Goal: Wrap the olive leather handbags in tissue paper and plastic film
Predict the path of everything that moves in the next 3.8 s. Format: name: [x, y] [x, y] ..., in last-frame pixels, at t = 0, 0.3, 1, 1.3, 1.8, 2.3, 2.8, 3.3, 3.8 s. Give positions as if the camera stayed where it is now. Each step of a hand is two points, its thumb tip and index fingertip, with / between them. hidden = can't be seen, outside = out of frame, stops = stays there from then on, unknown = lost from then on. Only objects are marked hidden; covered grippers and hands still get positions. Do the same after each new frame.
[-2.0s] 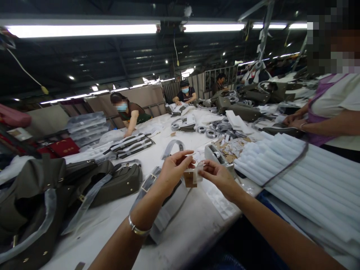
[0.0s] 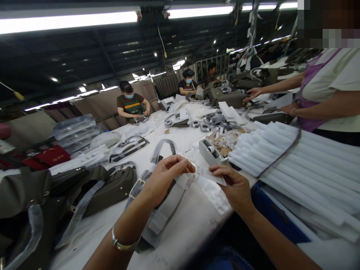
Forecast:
olive handbag wrapped in tissue and foam: [163, 208] [163, 208] [163, 208] [163, 208] [163, 208] [150, 204] [119, 145] stops
paper hang tag with string: [205, 175] [201, 189] [181, 192] [176, 182] [181, 218] [161, 221] [144, 219] [117, 213] [114, 212]
left hand: [188, 160]/[192, 168] [194, 166]/[196, 169] [177, 156]/[185, 153] [173, 161]/[181, 154] [123, 183]/[130, 177] [133, 204]/[136, 206] [105, 207]/[111, 210] [105, 219]/[118, 201] [112, 218]/[109, 204]
right hand: [211, 179]/[215, 175] [209, 182]/[213, 178] [209, 185]/[202, 181] [176, 191]/[175, 168] [159, 198]/[161, 201] [141, 202]/[142, 201] [147, 211]/[142, 210] [123, 208]/[114, 210] [118, 213]/[112, 203]

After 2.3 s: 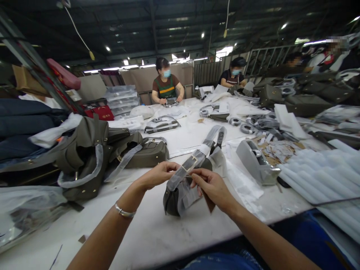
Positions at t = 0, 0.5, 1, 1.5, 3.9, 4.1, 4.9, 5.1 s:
olive handbag wrapped in tissue and foam: [188, 180] [166, 125] stops
paper hang tag with string: [209, 200] [199, 191] [180, 176] [180, 174] hidden hidden hidden hidden
olive handbag with gold clasp: [146, 154] [146, 154] [146, 154] [146, 154] [154, 152] [153, 153] [174, 154] [195, 188]
left hand: [184, 174]/[183, 177] [164, 166]/[166, 171] [175, 177]/[178, 166] [175, 178]/[177, 165] [164, 158]/[159, 143] [161, 161]/[157, 151] [136, 166]/[145, 158] [178, 222]/[183, 225]
right hand: [191, 175]/[188, 175] [204, 186]/[196, 183] [185, 174]/[176, 172] [186, 176]/[176, 165] unknown

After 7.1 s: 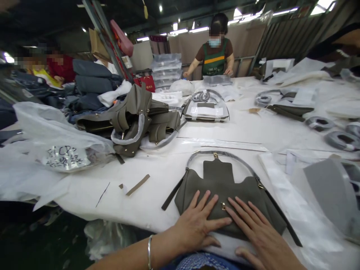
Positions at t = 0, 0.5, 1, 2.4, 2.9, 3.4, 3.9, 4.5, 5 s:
olive handbag with gold clasp: [224, 200] [217, 198] [216, 197] [225, 211] [218, 193] [220, 195] [205, 179] stops
white tissue paper sheet: hidden [181, 150] [177, 147] [211, 180] [218, 197] [220, 200] [223, 202] [225, 199] [224, 199]
left hand: [221, 248]/[233, 219] [220, 241]/[228, 218] [218, 234]/[226, 214] [217, 232]/[227, 212] [213, 229]/[218, 211] [213, 228]/[219, 211] [233, 255]/[230, 247] [221, 206]/[222, 190] [221, 208]/[221, 189]
right hand: [235, 241]/[227, 209] [165, 159]/[164, 157] [163, 152]/[164, 153] [228, 201]/[220, 195] [229, 217]/[227, 204] [224, 222]/[212, 195] [227, 224]/[215, 195] [232, 216]/[223, 202] [232, 217]/[223, 208]

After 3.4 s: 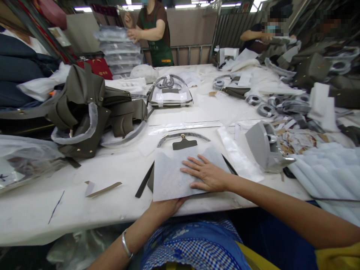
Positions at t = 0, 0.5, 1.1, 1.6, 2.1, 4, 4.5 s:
left hand: [185, 197]/[187, 181] [196, 208]/[196, 204] [188, 177]/[189, 164] [188, 178]/[188, 163] [191, 184]/[191, 170] unknown
right hand: [191, 189]/[181, 170] [193, 189]/[182, 169] [197, 182]/[190, 173] [197, 183]/[190, 178] [197, 179]/[192, 179] unknown

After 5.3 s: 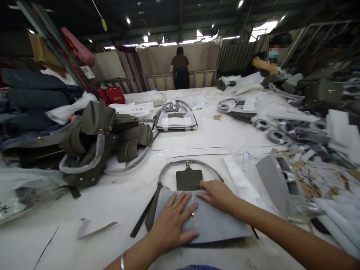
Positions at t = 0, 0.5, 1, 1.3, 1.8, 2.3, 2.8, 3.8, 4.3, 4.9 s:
olive handbag with gold clasp: [192, 206] [193, 205] [192, 214] [191, 215] [192, 215] [189, 215] [191, 217] hidden hidden [193, 212]
white tissue paper sheet: [200, 218] [199, 224] [194, 232] [193, 239] [193, 239] [193, 239] [193, 226] [192, 208] stops
left hand: [196, 238]/[198, 205] [196, 236]/[197, 205] [193, 238]/[191, 210] [185, 237]/[195, 231] [184, 241]/[199, 238] [186, 247]/[199, 238] [187, 245]/[199, 234] unknown
right hand: [198, 193]/[202, 189] [189, 173]/[188, 165] [199, 213]/[187, 211] [197, 218]/[185, 213] [198, 217]/[185, 211] [191, 219]/[192, 218] [230, 224]/[224, 214] outside outside unknown

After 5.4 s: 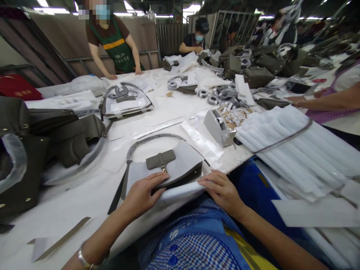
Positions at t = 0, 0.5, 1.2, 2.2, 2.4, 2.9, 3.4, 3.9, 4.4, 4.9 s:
white foam roll: [180, 193] [179, 183] [178, 181] hidden hidden hidden hidden hidden hidden hidden
flat white foam pad: [312, 213] [312, 213] [312, 213] [302, 213] [298, 211] [300, 176] [160, 169] [156, 168] [159, 173] [161, 174]
right hand: [208, 186]/[199, 183] [197, 180]/[187, 177] [193, 176]/[186, 169] [343, 235]/[308, 200] [347, 242]/[311, 205] [312, 185]/[309, 169] [165, 168]/[157, 164] [169, 172]/[157, 168] [166, 180]/[156, 176] [167, 176]/[157, 174]

